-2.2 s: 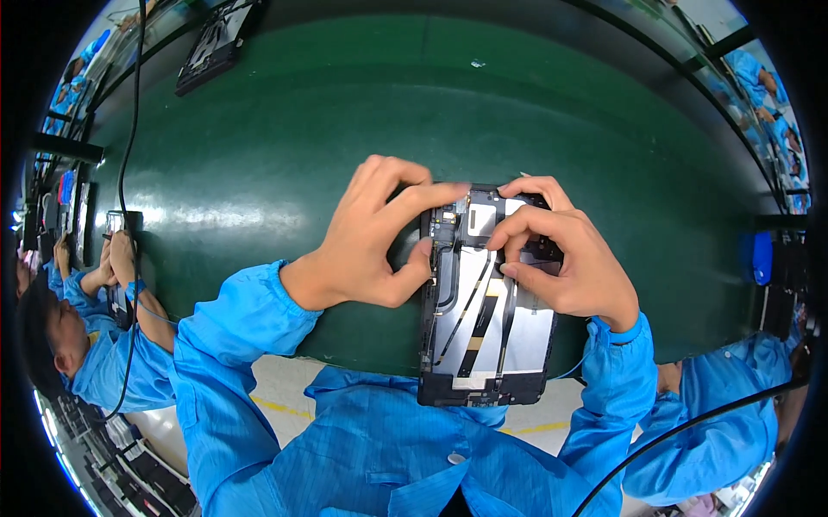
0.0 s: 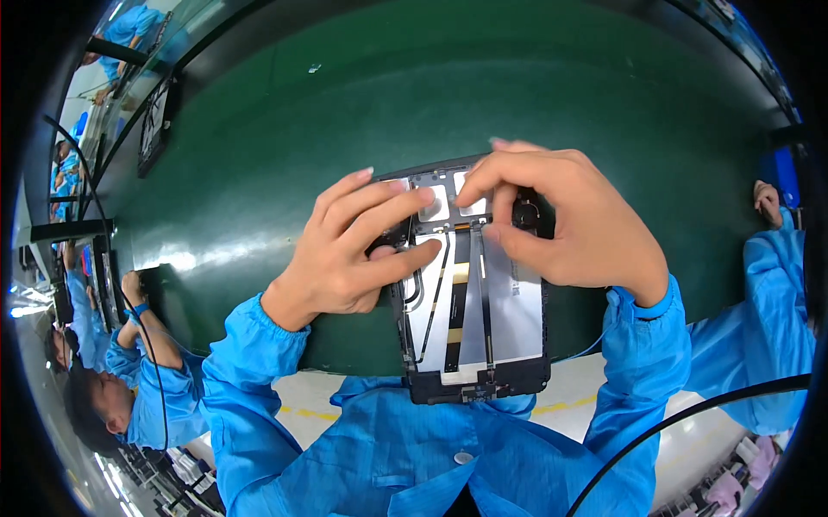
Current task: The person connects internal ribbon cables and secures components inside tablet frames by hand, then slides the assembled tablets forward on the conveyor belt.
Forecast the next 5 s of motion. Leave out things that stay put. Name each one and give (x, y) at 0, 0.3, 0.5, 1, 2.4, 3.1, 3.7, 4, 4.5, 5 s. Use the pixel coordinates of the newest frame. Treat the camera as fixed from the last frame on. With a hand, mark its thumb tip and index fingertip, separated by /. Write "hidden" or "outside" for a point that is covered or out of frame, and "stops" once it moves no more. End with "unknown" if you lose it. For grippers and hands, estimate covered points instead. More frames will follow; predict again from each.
open black tablet frame with ribbon cables: (468, 284) (489, 299) (507, 289) (531, 304) (542, 281) (539, 269) (490, 276) (479, 276) (469, 291) (459, 347)
left hand: (390, 243)/(428, 243) (432, 267)/(471, 267) (459, 302)/(534, 263) (544, 347)/(550, 244) (550, 306)/(555, 233) (552, 307)/(557, 224) (523, 312)/(521, 234) (510, 314)/(519, 235) (501, 322)/(510, 248) (348, 302)/(355, 256)
right hand: (511, 231)/(476, 208) (543, 221)/(532, 201) (569, 229)/(576, 214) (580, 247)/(575, 229) (564, 182)/(569, 169) (580, 185)/(560, 149) (547, 219)/(500, 152) (538, 219)/(491, 153) (531, 229)/(481, 159) (527, 262)/(478, 184)

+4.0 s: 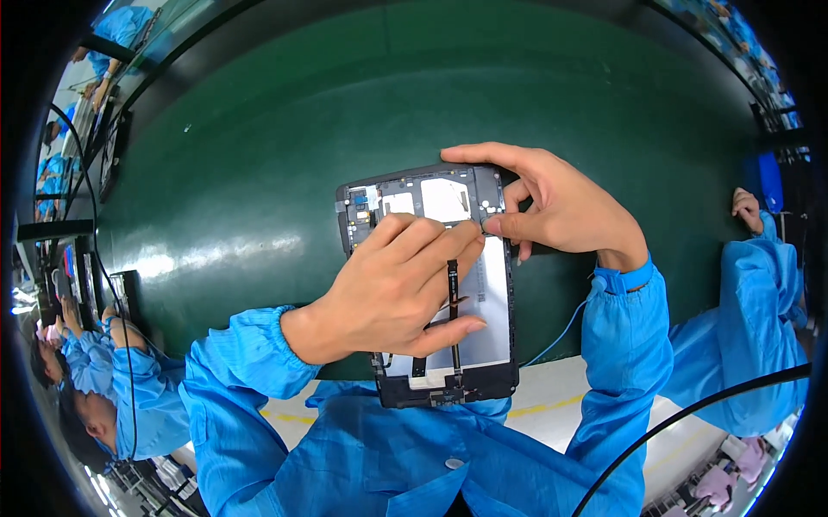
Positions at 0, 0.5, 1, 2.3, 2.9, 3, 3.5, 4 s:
open black tablet frame with ribbon cables: (435, 284) (424, 299) (412, 353) (387, 317) (391, 318) (393, 318) (411, 316) (411, 312)
left hand: (467, 321)/(474, 244) (457, 329)/(464, 256) (302, 310)/(307, 267) (329, 393)/(331, 369) (323, 361)/(337, 344) (321, 355)/(339, 340) (331, 348)/(345, 330) (333, 345)/(348, 330)
right hand: (495, 227)/(449, 163) (487, 238)/(437, 169) (479, 271)/(431, 194) (376, 339)/(348, 334) (365, 333)/(347, 329) (363, 332)/(348, 328) (369, 328)/(363, 323) (372, 325)/(366, 318)

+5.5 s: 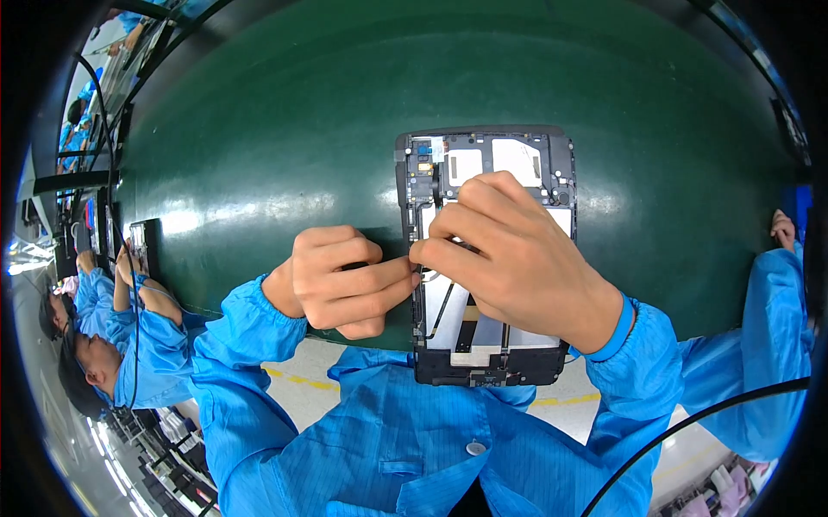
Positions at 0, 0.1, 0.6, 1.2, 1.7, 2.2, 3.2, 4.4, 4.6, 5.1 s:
open black tablet frame with ribbon cables: (490, 256) (490, 254) (455, 285) (443, 283) (454, 291) (468, 292) (446, 293) (462, 295) (464, 293) (465, 288)
left hand: (383, 295)/(412, 271) (384, 293)/(411, 269) (372, 305)/(395, 285) (375, 304)/(389, 284) (373, 303)/(390, 284) (375, 304)/(393, 281) (359, 254)/(381, 234) (360, 251)/(393, 222) (360, 248)/(395, 218) (359, 246)/(389, 216)
right hand: (445, 266)/(444, 258) (445, 265)/(444, 257) (453, 276)/(423, 271) (427, 251)/(401, 247) (422, 241)/(404, 237) (427, 241)/(409, 240) (414, 218)/(387, 206) (438, 201)/(405, 180) (435, 196)/(408, 169) (445, 187)/(413, 172)

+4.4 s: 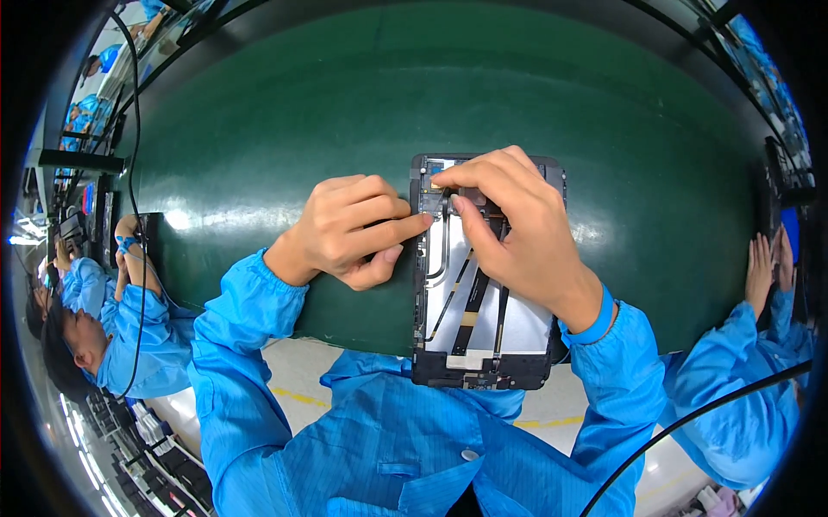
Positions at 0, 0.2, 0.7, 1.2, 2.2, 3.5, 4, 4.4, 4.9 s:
open black tablet frame with ribbon cables: (486, 271) (487, 271) (487, 269) (485, 270) (495, 271) outside hidden hidden hidden
left hand: (394, 242)/(427, 218) (394, 240)/(427, 216) (397, 236)/(421, 214) (397, 239)/(422, 218) (414, 236)/(428, 209) (552, 59)/(563, 11) (528, 13)/outside (646, 437)/(667, 431) (633, 406)/(649, 384)
right hand: (466, 203)/(446, 183) (463, 200)/(447, 176) (469, 195)/(448, 180) (473, 197)/(446, 184) (459, 199)/(440, 183) (754, 188)/(762, 169) (758, 158)/(761, 136) (696, 73)/(689, 52) (508, 78)/(521, 78)

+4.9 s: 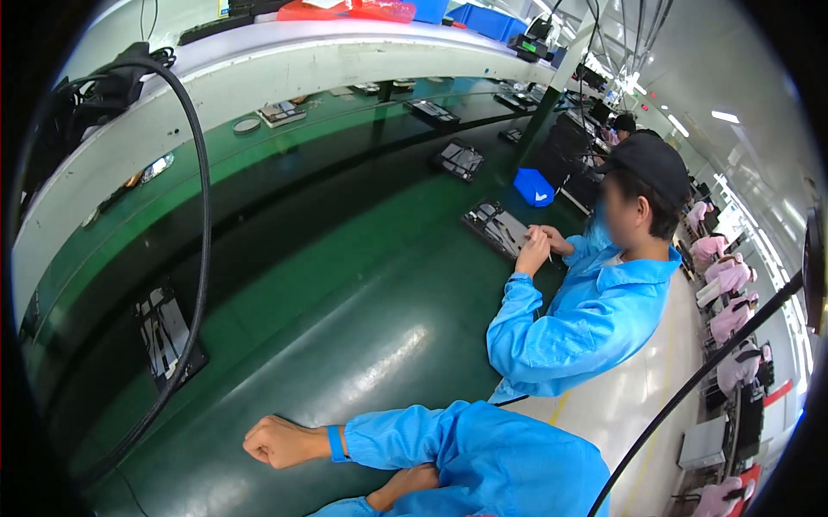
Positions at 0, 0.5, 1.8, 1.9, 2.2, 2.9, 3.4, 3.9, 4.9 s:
left hand: (442, 485)/(446, 468) (453, 510)/(460, 496) (441, 498)/(440, 487) (441, 497)/(440, 487) (436, 498)/(436, 488) (425, 504)/(429, 495) (433, 498)/(440, 487) (437, 499)/(439, 492) (438, 500)/(445, 490)

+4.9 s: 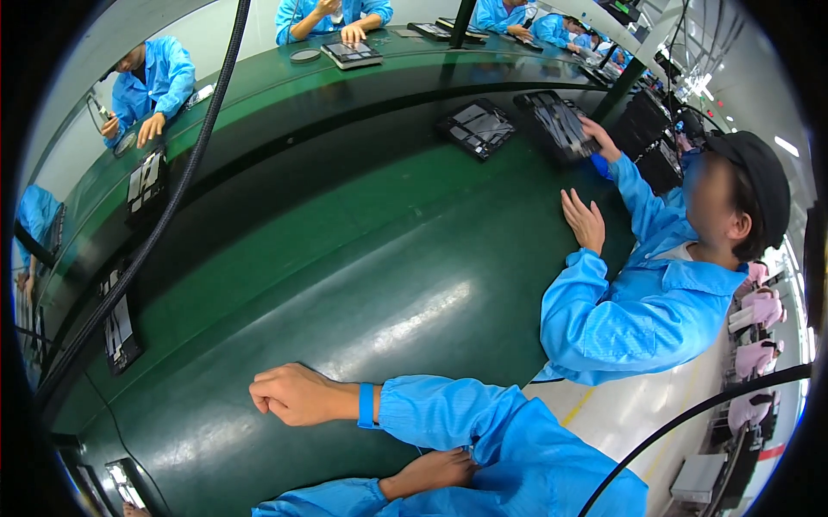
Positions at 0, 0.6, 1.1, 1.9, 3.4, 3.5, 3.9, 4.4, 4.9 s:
right hand: (274, 400)/(270, 407) (274, 400)/(271, 407) (273, 399)/(271, 408) (274, 401)/(272, 408) (274, 400)/(272, 408) (274, 400)/(272, 408) (275, 401)/(272, 408) (275, 400)/(273, 408) (275, 382)/(270, 392)

